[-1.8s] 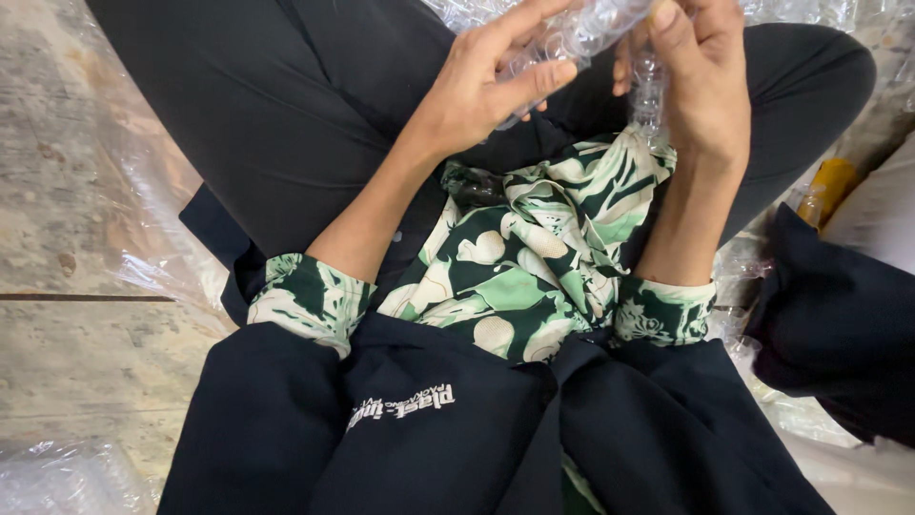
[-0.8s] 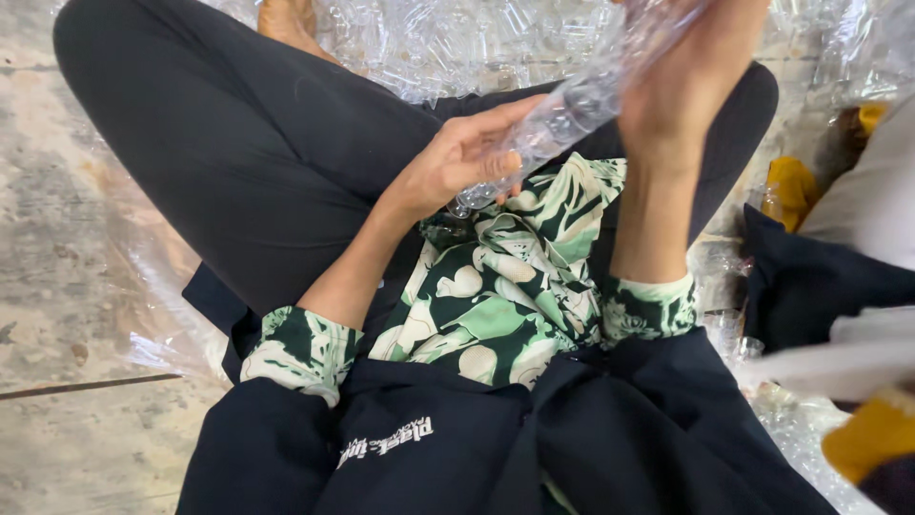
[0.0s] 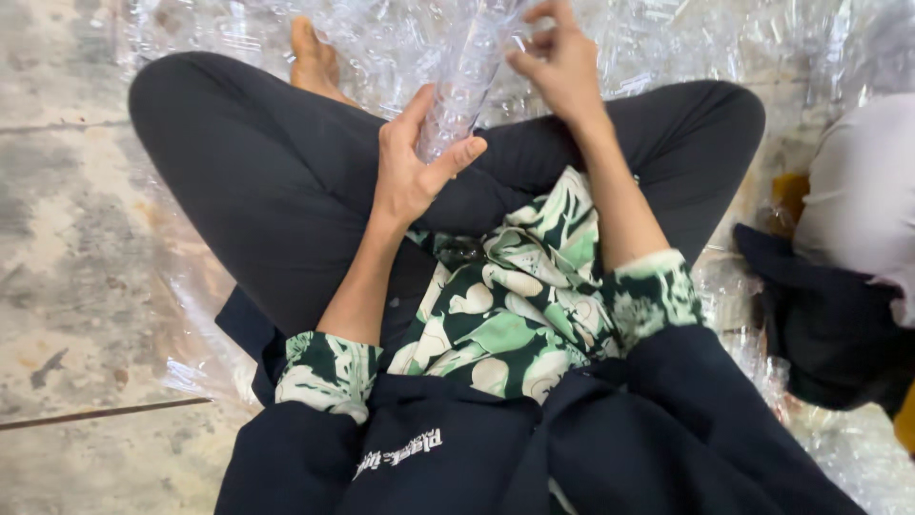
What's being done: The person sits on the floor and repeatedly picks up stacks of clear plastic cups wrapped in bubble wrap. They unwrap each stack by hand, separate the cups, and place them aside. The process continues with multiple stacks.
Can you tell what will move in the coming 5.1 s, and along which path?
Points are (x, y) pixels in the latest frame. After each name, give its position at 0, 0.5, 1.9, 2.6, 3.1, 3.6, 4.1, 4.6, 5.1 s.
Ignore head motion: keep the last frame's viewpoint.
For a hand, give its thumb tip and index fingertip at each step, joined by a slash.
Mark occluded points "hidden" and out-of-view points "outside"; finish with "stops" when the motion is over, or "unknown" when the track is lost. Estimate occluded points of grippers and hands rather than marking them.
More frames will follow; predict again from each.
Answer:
long stack of clear plastic cups: (462, 79) (462, 88) (809, 255) hidden hidden hidden hidden hidden hidden
stack of clear plastic stemmed cups: hidden hidden hidden hidden hidden hidden (463, 65) (488, 71) (425, 52)
left hand: (482, 143)/(458, 111) (483, 144)/(459, 113) (747, 202)/(758, 240) (639, 220)/(653, 239) (539, 119)/(553, 126) (460, 78)/(469, 70) (466, 68)/(460, 49) (451, 59)/(471, 51) (402, 39)/(420, 29)
right hand: (516, 57)/(534, 27) (585, 79)/(578, 38) (737, 192)/(763, 165) (702, 149)/(721, 152) (729, 135)/(731, 133) (526, 59)/(528, 12) (503, 10)/outside (515, 41)/(502, 30) (466, 99)/(471, 66)

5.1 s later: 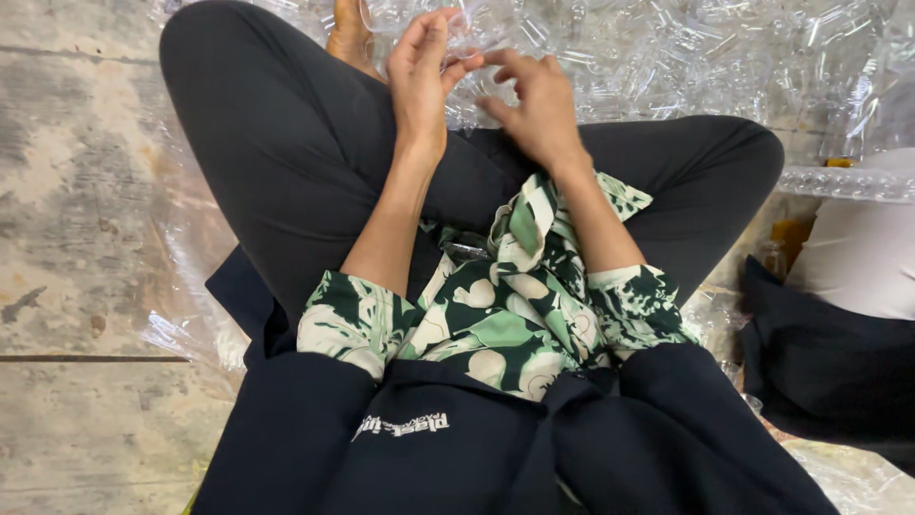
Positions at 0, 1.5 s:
stack of clear plastic stemmed cups: (455, 39) (504, 82)
left hand: (434, 21)/(453, 15) (537, 103)/(520, 20)
right hand: (489, 95)/(499, 61) (545, 63)/(523, 40)

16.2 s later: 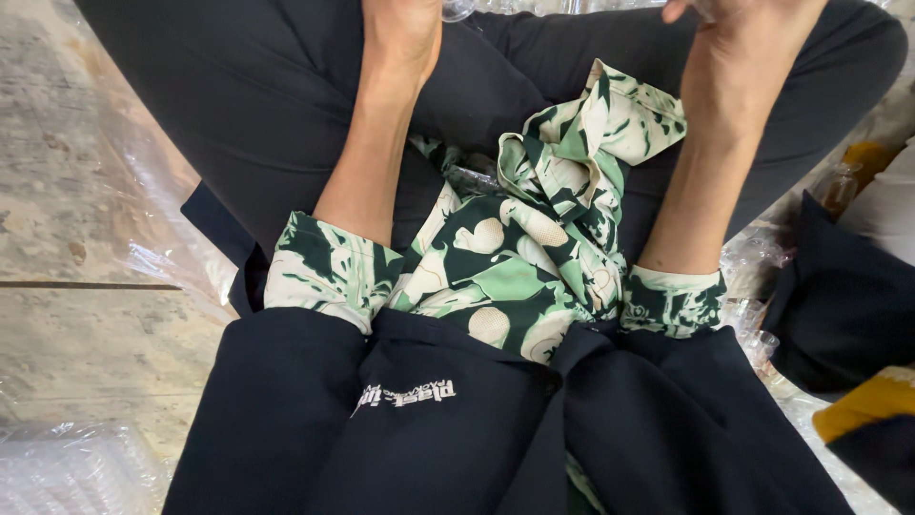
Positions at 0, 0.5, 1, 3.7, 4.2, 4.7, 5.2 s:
clear plastic cup: (701, 7) (640, 12) hidden hidden hidden hidden hidden
clear plastic stemmed cup: hidden hidden hidden hidden hidden outside (575, 66)
right hand: outside (663, 4)/(676, 1) outside unknown

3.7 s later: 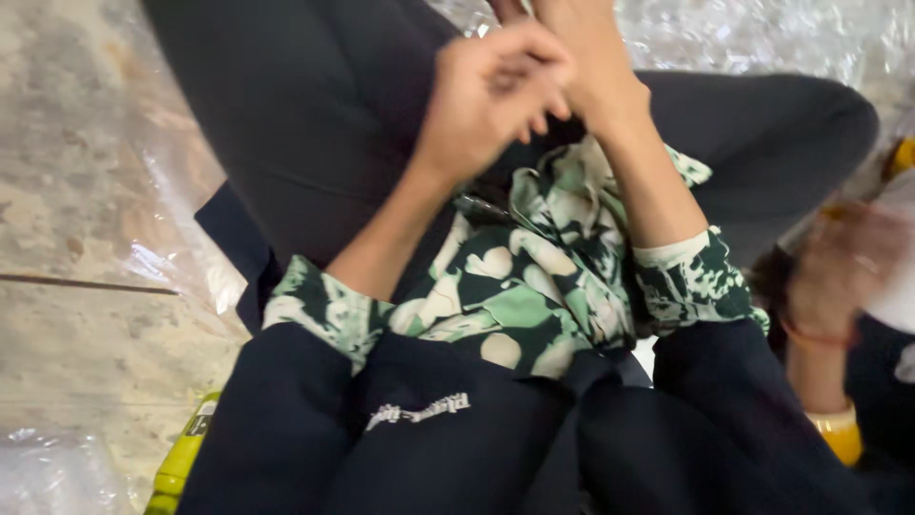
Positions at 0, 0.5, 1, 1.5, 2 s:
clear plastic stemmed cup: hidden hidden (652, 55) (588, 109) (550, 74)
left hand: (555, 69)/(561, 67) (570, 59)/(576, 66) (577, 88)/(571, 71) (583, 78)/(590, 66) (525, 23)/(542, 45)

